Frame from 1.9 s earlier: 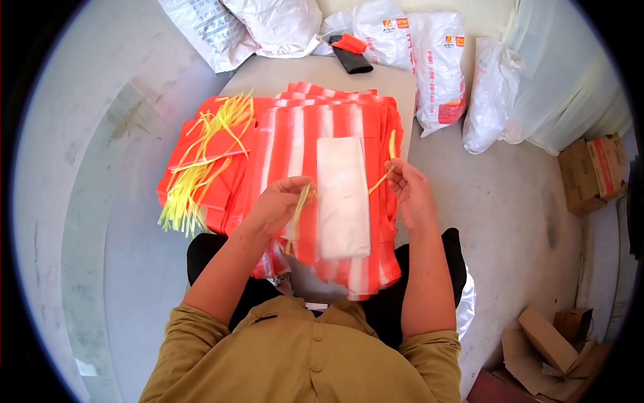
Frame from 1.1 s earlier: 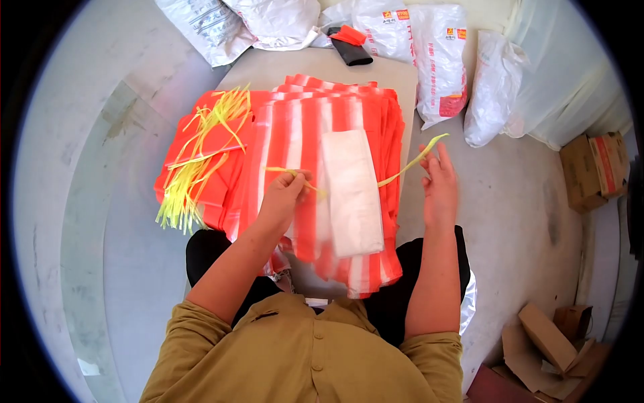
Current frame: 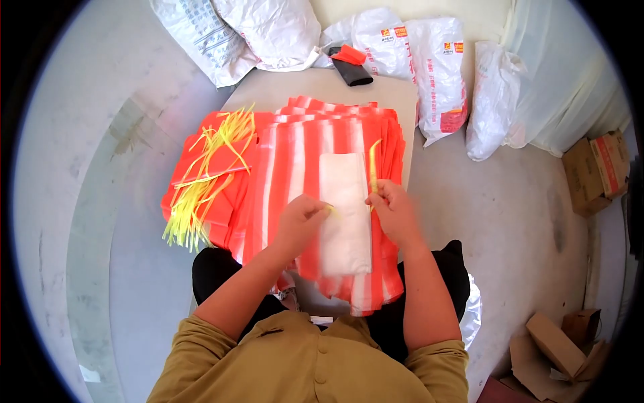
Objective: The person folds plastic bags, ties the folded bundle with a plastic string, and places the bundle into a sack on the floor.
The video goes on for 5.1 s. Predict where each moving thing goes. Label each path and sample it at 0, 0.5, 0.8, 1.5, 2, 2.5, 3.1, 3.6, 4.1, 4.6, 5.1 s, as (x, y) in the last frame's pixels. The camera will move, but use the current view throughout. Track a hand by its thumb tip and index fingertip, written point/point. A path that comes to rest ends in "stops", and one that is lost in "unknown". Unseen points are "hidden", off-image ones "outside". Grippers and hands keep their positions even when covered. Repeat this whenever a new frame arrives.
yellow plastic string: (371, 196) (344, 194) (340, 204) (344, 202) (345, 203) (341, 202) (352, 205) (352, 206) (352, 205) (359, 202) (352, 204)
left hand: (325, 212)/(327, 208) (332, 200)/(335, 199) (335, 204)/(333, 206) (335, 200)/(334, 197) (334, 198)/(333, 198) (317, 199)/(319, 194) (321, 202)/(318, 202) (323, 208)/(316, 208) (323, 201)/(322, 206) (319, 194)/(324, 197) (330, 199)/(332, 203)
right hand: (374, 195)/(371, 185) (351, 208)/(346, 199) (350, 209)/(341, 193) (348, 216)/(349, 207) (358, 215)/(347, 208) (365, 205)/(363, 201) (388, 203)/(386, 204) (392, 202)/(394, 208) (388, 199)/(394, 207) (383, 197)/(388, 208) (363, 192)/(359, 199)

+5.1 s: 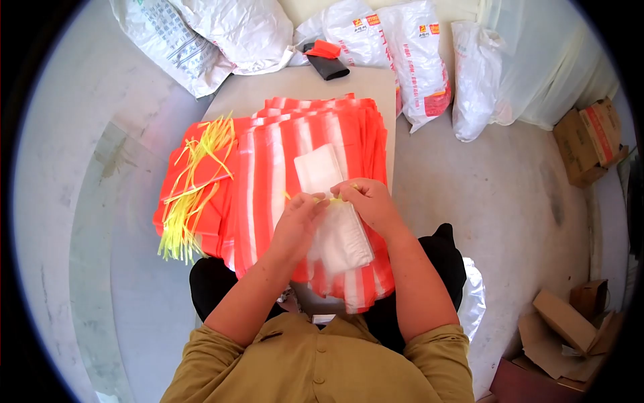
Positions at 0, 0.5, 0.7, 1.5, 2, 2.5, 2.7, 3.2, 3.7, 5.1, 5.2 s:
folded white plastic bag bundle: (334, 212) (335, 218) (335, 217) (336, 215) (334, 215) (334, 213) (334, 214) (333, 215) (334, 211) (348, 203) (348, 208)
yellow plastic string: (333, 200) (331, 204) (326, 197) (329, 181) (337, 177) (333, 196) (333, 196) (336, 203) (337, 203) (345, 198) (345, 202)
left hand: (310, 198)/(312, 201) (326, 207)/(331, 200) (329, 211)/(326, 188) (331, 203)/(332, 194) (329, 196)/(327, 197) (328, 203)/(326, 200) (328, 200)/(327, 200) (331, 197)/(329, 202) (322, 200)/(320, 199) (343, 252)/(343, 232) (346, 252)/(345, 234)
right hand: (342, 187)/(340, 194) (333, 204)/(335, 201) (336, 196)/(337, 197) (341, 196)/(342, 192) (340, 199)/(334, 192) (341, 197)/(337, 191) (340, 204)/(338, 189) (343, 205)/(338, 200) (359, 213)/(357, 212) (359, 201)/(359, 177) (359, 207)/(357, 184)

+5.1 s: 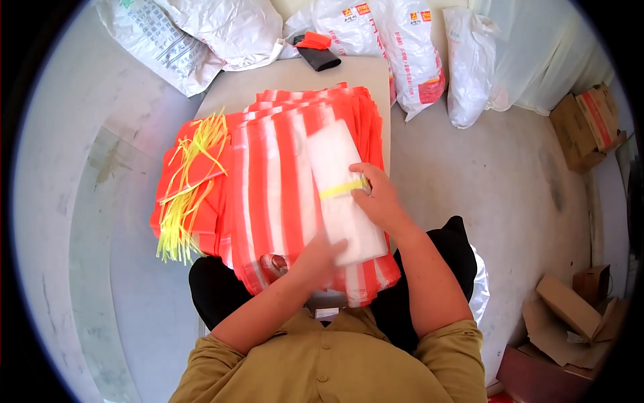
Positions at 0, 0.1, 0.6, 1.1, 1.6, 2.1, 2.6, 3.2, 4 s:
folded white plastic bag bundle: (345, 193) (345, 199) (345, 200) (358, 212) (484, 308) (463, 302) (461, 296) stops
yellow plastic string: (342, 188) (342, 192) (337, 193) (353, 196) (476, 296) (449, 298) stops
left hand: (342, 244)/(341, 223) (345, 244)/(344, 225) (342, 244)/(339, 224) (365, 257)/(366, 242) (310, 310)/(313, 306) (309, 303)/(309, 300) stops
right hand: (356, 190)/(355, 166) (356, 197)/(353, 173) (349, 175)/(353, 150) (371, 216)/(372, 174) (478, 320)/(490, 299) (443, 315)/(454, 297) (428, 319)/(437, 318) (413, 309)/(411, 309) (414, 298)/(415, 298)

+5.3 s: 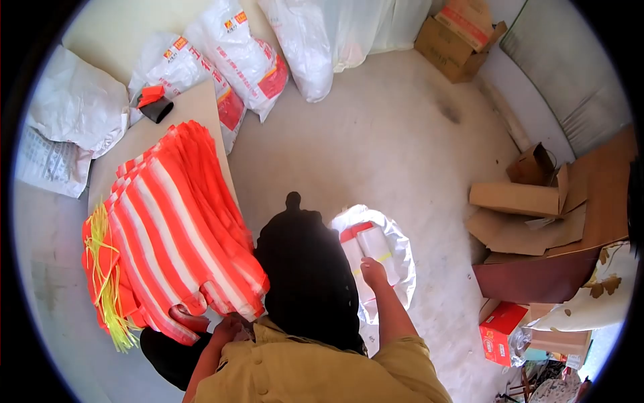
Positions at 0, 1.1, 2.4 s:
left hand: (240, 326)/(238, 324) (255, 345)/(258, 332) (248, 340)/(248, 336)
right hand: (360, 267)/(362, 259) (270, 215)/(272, 198) (261, 214)/(264, 198)

